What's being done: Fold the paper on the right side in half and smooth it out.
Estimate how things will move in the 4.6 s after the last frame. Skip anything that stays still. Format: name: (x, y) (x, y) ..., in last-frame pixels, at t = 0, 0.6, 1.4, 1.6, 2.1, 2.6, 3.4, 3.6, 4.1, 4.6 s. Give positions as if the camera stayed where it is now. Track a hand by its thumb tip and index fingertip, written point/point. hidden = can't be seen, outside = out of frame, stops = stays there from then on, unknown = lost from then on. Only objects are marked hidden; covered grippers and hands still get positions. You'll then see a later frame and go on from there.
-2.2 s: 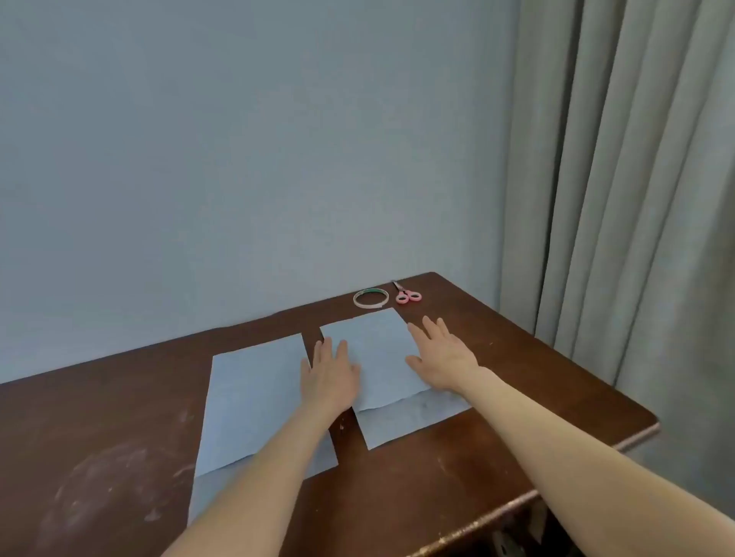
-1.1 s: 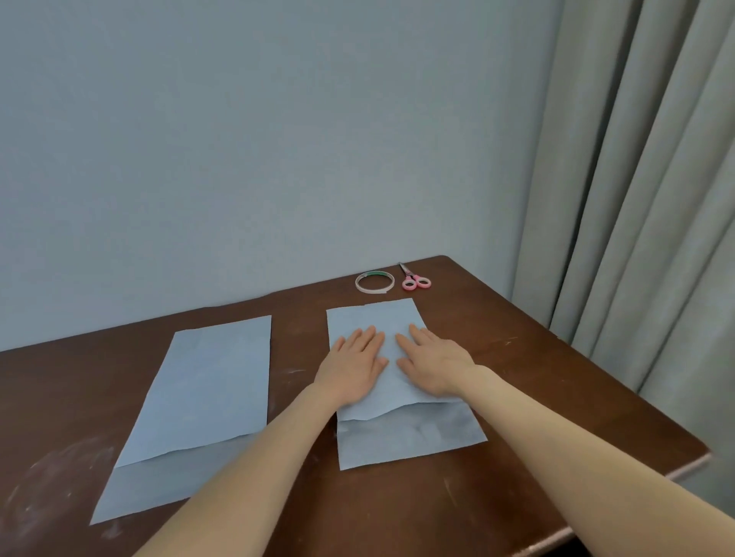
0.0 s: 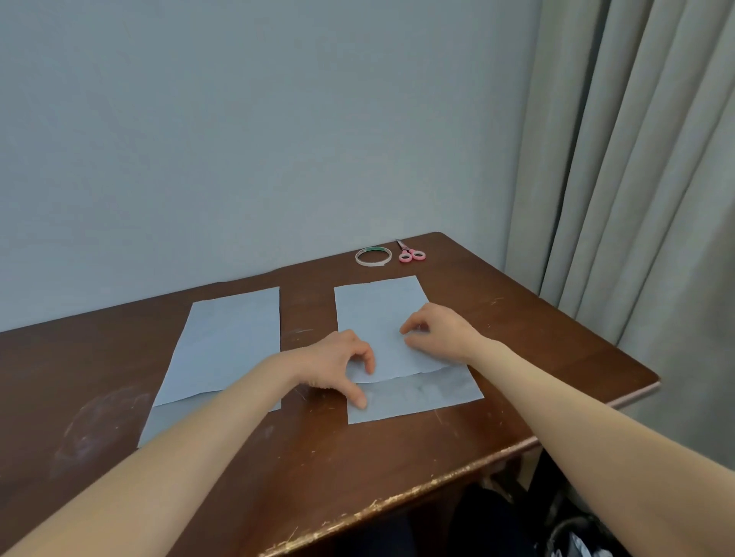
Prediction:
light blue paper sheet with a smudged grey flap: (399, 347) (397, 306) (388, 314) stops
left hand: (369, 402)/(373, 373) (353, 299)/(357, 313) (352, 328)/(351, 329) (352, 320)/(347, 327) (341, 308)/(336, 320) (338, 309)/(329, 308) (385, 315)/(372, 295) (388, 311)/(377, 292) (383, 313)/(378, 290) (390, 317)/(377, 295)
right hand: (406, 334)/(400, 330) (450, 258)/(417, 287) (415, 317)/(430, 326) (414, 305)/(437, 309) (414, 290)/(426, 301) (415, 290)/(426, 297) (416, 290)/(428, 296) (420, 291)/(430, 290) (371, 304)/(377, 291) (395, 302)/(413, 286)

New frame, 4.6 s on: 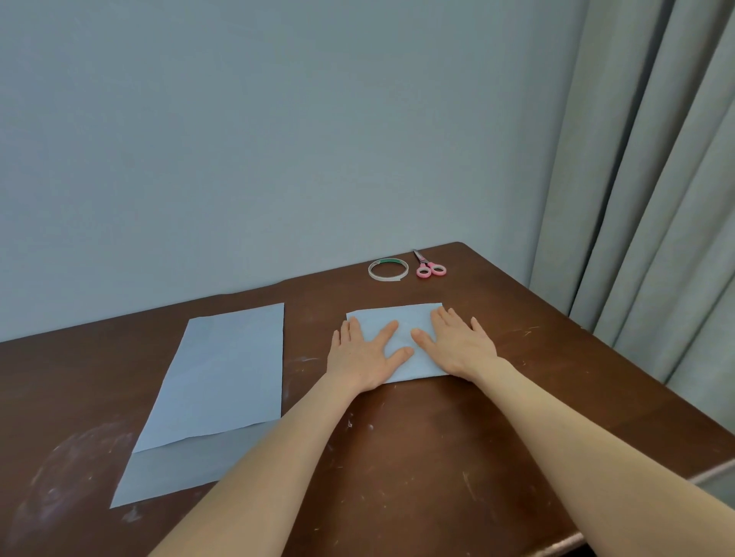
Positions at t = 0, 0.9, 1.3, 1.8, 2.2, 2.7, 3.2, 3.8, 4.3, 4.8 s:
left hand: (408, 347)/(394, 318) (393, 393)/(387, 355) (396, 397)/(385, 355) (396, 349)/(388, 319) (400, 347)/(392, 319) (401, 348)/(392, 321) (395, 347)/(388, 320) (369, 331)/(359, 297) (374, 333)/(366, 318) (354, 338)/(368, 334)
right hand: (414, 329)/(435, 308) (393, 398)/(395, 360) (425, 399)/(449, 358) (410, 344)/(413, 315) (408, 343)/(409, 317) (408, 344)/(409, 319) (406, 341)/(408, 317) (430, 323)/(430, 282) (430, 315)/(427, 306) (447, 330)/(429, 326)

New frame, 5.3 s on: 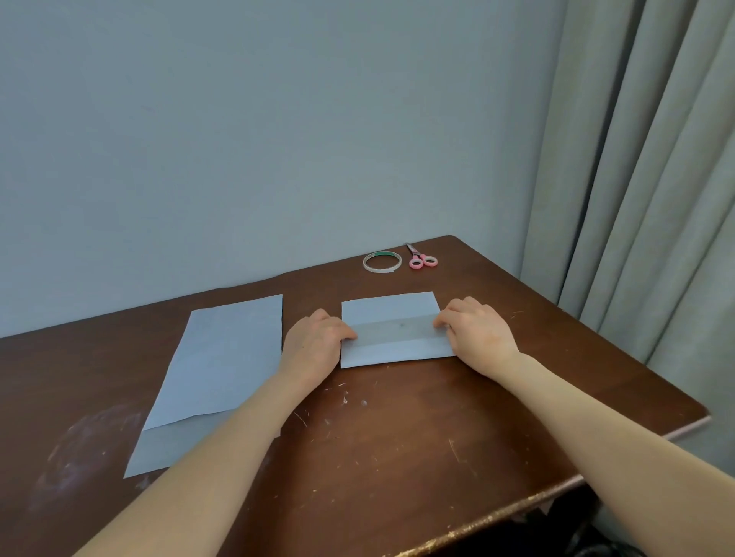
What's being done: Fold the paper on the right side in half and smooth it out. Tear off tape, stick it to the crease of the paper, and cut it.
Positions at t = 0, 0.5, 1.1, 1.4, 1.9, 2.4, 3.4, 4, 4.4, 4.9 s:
thin roll of white double-sided tape: (382, 262) (382, 262) (382, 262) (382, 262) (382, 262) (382, 262) (373, 253) (393, 270) (398, 289) (406, 294)
left hand: (335, 328)/(355, 325) (349, 327)/(371, 317) (338, 310)/(359, 308) (355, 283)/(374, 276) (395, 310)/(422, 315) (388, 301)/(409, 301) (353, 262)/(359, 251) (375, 263)/(379, 260) (370, 269)/(380, 268) (377, 272)/(377, 282)
right hand: (451, 318)/(432, 314) (442, 325)/(437, 330) (444, 303)/(435, 288) (448, 270)/(439, 260) (433, 267)/(423, 262) (429, 277)/(422, 269) (372, 254)/(374, 261) (401, 237)/(410, 250) (409, 259)/(397, 275) (401, 274)/(394, 290)

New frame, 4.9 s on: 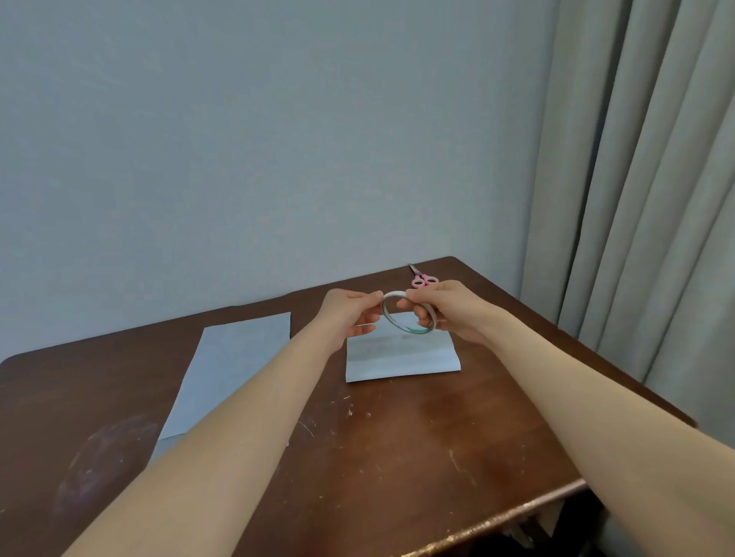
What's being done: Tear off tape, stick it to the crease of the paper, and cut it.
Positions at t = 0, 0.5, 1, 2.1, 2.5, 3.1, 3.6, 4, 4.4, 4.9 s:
thin roll of white double-sided tape: (409, 312) (427, 320) (440, 324) (460, 320) (463, 323) (460, 330) (460, 329) (465, 329) (467, 329) hidden
left hand: (382, 292)/(382, 301) (385, 312)/(383, 316) (379, 317)/(377, 321) (356, 339)/(352, 340) (355, 342)/(350, 345) (354, 346)/(349, 347) (349, 353)/(348, 355) (350, 352)/(348, 353) (371, 322)/(379, 316) (441, 368)/(440, 335)
right hand: (404, 293)/(397, 309) (413, 292)/(414, 312) (429, 295)/(426, 310) (443, 307)/(450, 314) (445, 310)/(455, 314) (445, 316)/(446, 316) (446, 316)/(443, 315) (455, 323)/(453, 324) (456, 325)/(455, 326) (460, 322)/(460, 323)

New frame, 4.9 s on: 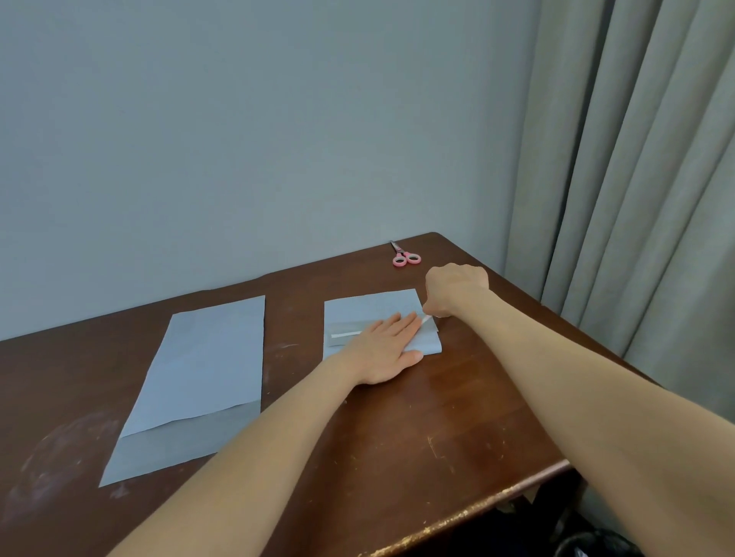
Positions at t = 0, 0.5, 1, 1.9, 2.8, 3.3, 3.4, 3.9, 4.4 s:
light blue paper sheet with a smudged grey flap: (377, 325) (377, 325) (375, 325) (328, 331) stops
thin roll of white double-sided tape: hidden hidden hidden (422, 306) (412, 302) (413, 305) (413, 306) (411, 302) (407, 298)
small pink-handled scissors: (403, 255) (403, 255) (403, 255) (403, 255) (403, 255) (401, 253) (400, 256) (410, 235) (405, 271)
left hand: (420, 348)/(419, 314) (425, 349)/(426, 316) (423, 352)/(423, 317) (377, 328)/(380, 312) (400, 287)/(398, 295) (402, 287)/(399, 294) (401, 288)/(399, 295) (397, 283)/(395, 291) (387, 293)/(387, 293)
right hand: (440, 300)/(440, 301) (440, 307)/(438, 301) (439, 303)/(440, 304) (405, 297)/(389, 299) (413, 260)/(419, 260) (401, 255)/(411, 249) (402, 260)/(415, 252) (409, 248)/(406, 252) (393, 277)/(402, 291)

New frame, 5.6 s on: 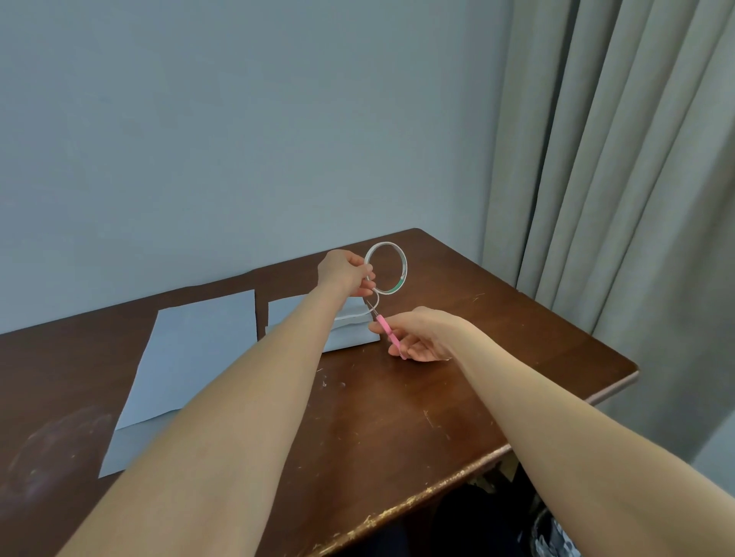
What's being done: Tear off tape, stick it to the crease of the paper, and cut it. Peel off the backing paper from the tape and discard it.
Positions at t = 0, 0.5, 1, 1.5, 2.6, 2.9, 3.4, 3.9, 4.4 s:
light blue paper sheet with a smudged grey flap: (324, 325) (324, 325) (324, 325) (324, 325) (324, 325) (324, 325) (324, 325) (321, 323) (352, 323)
thin roll of white double-sided tape: (386, 269) (383, 269) (381, 270) (366, 278) (355, 248) (351, 254) (347, 258) stops
small pink-handled scissors: (384, 325) (380, 326) (381, 326) (383, 325) (397, 264) (390, 258) (388, 256) (393, 264) (393, 264)
left hand: (366, 267)/(366, 267) (363, 268)/(363, 267) (360, 271)/(361, 270) (346, 282)/(346, 280) (344, 259)/(339, 259) (342, 265)/(338, 263) (321, 267)/(323, 260) (302, 329)/(297, 318) (326, 334)/(316, 310)
right hand: (371, 328)/(388, 346) (367, 328)/(384, 345) (370, 330)/(383, 344) (381, 333)/(383, 342) (397, 268)/(402, 274) (387, 262)/(395, 265) (391, 267)/(399, 258) (316, 327)/(310, 326) (347, 327)/(337, 325)

